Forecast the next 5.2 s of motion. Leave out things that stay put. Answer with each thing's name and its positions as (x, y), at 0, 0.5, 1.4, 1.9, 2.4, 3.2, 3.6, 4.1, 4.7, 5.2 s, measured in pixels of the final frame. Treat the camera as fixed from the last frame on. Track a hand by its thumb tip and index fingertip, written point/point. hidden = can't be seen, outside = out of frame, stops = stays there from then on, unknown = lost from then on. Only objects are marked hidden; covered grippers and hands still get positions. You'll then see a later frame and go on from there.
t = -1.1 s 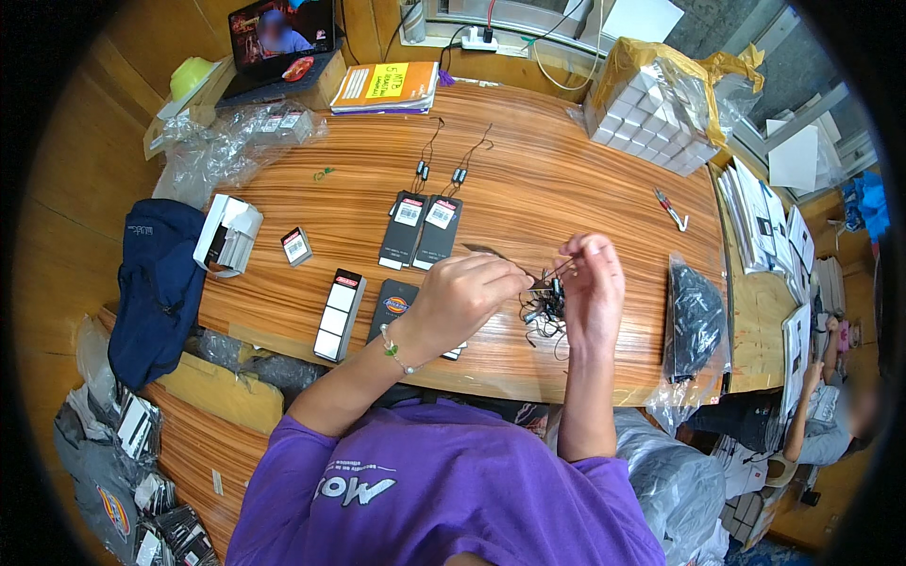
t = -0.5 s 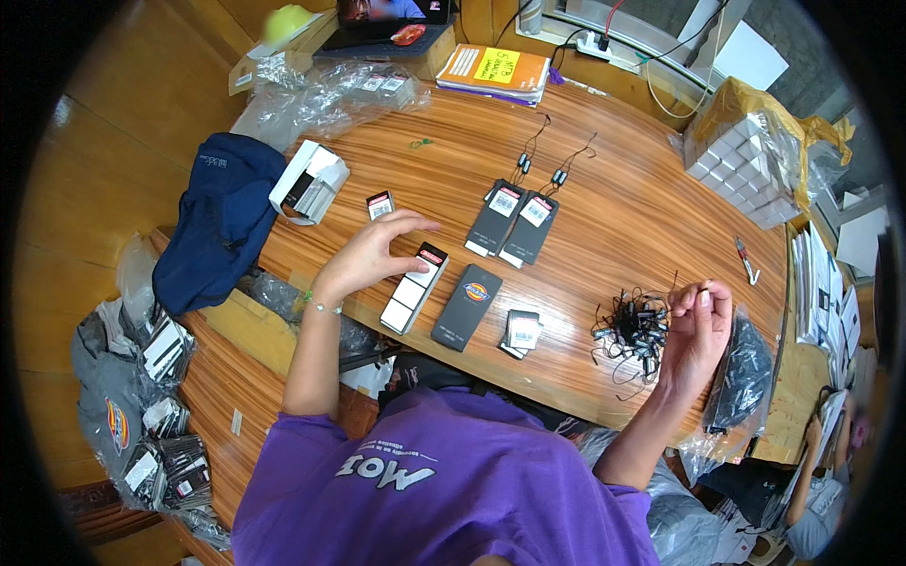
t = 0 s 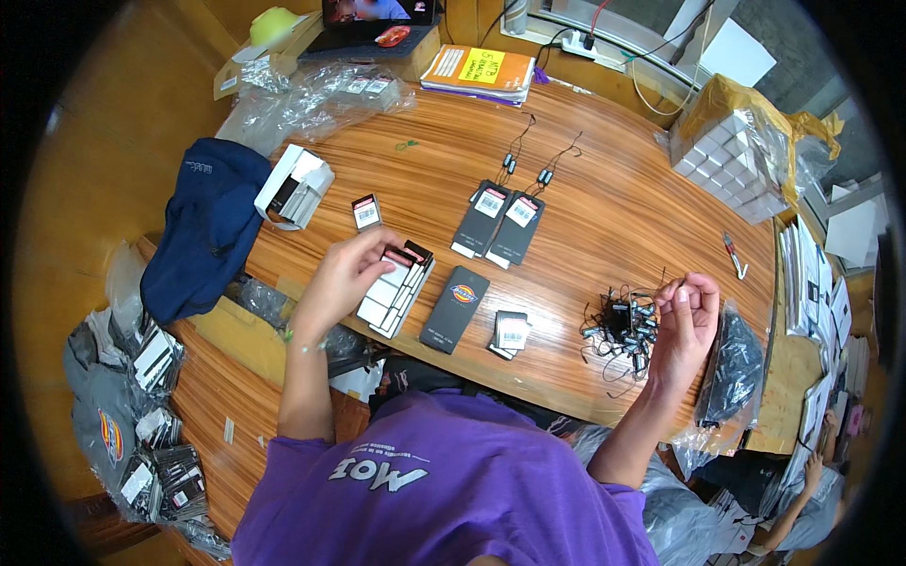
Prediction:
black hang tag with barcode label and string: hidden (590, 319) (595, 319) (585, 325) (567, 321) (609, 315) (618, 282) (604, 301) (601, 305) (565, 302)
long white tag with black and red top: (386, 286) (564, 287) (607, 283) (582, 238) (597, 262) (614, 302) (618, 283) hidden hidden hidden
left hand: (397, 275)/(401, 243) (582, 272)/(581, 256) (590, 292)/(599, 283) (582, 298)/(600, 294) (592, 285)/(601, 283) (596, 287)/(605, 272) (597, 268)/(606, 250) (595, 275)/(606, 258) (589, 275)/(599, 269) (586, 281)/(597, 275)
right hand: (682, 289)/(690, 276) (605, 283)/(622, 263) (611, 285)/(630, 263) (616, 290)/(617, 286) (694, 281)/(680, 275) (722, 274)/(719, 267) (635, 278)/(642, 262) (615, 286)/(628, 266) (607, 287)/(621, 272) (598, 288)/(613, 279)

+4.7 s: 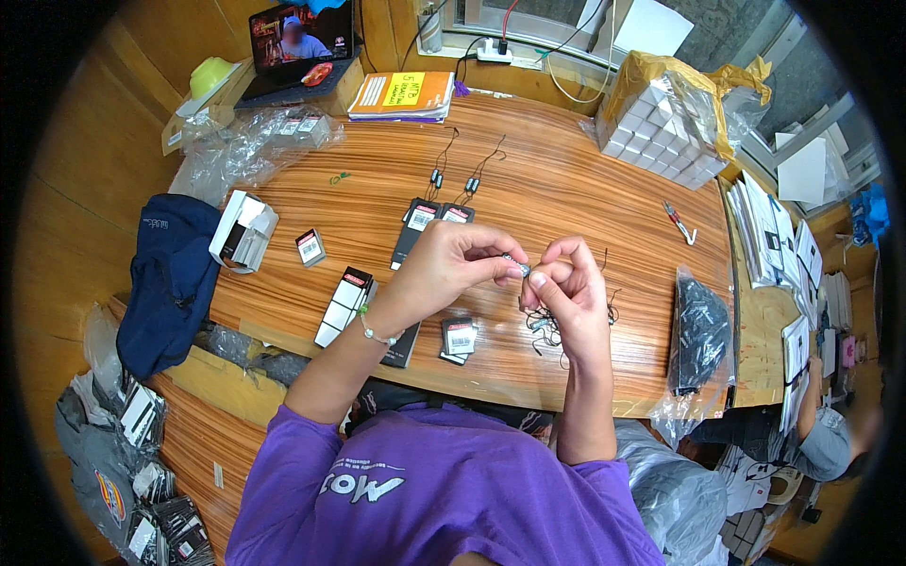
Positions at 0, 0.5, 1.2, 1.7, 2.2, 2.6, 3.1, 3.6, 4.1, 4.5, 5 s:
black hang tag with barcode label and string: (527, 293) (489, 296) (512, 314) (503, 263) (485, 277) (427, 226) (416, 235) (423, 243) (413, 236) stops
black Dickies logo tag: (402, 347) (402, 347) (402, 347) (402, 347) (402, 347) (402, 347) (402, 347) (402, 347) (402, 347) (402, 347) (385, 318)
left hand: (513, 268)/(522, 260) (508, 273)/(519, 266) (510, 258)/(495, 217) (510, 284)/(508, 237) (485, 259)/(498, 223) (430, 207)/(438, 185) (415, 214)/(419, 199) (396, 234)/(399, 200) (403, 322)/(405, 277) (404, 319)/(409, 282) (403, 316)/(402, 275)
right hand: (533, 276)/(545, 259) (522, 278)/(537, 267) (535, 242)/(518, 260) (539, 240)/(509, 239) (562, 211)/(539, 210) (530, 106)/(514, 110) (482, 100)/(469, 106) (456, 129)/(452, 129) (455, 191)/(452, 181) (468, 341)/(470, 312) (467, 334)/(473, 312)

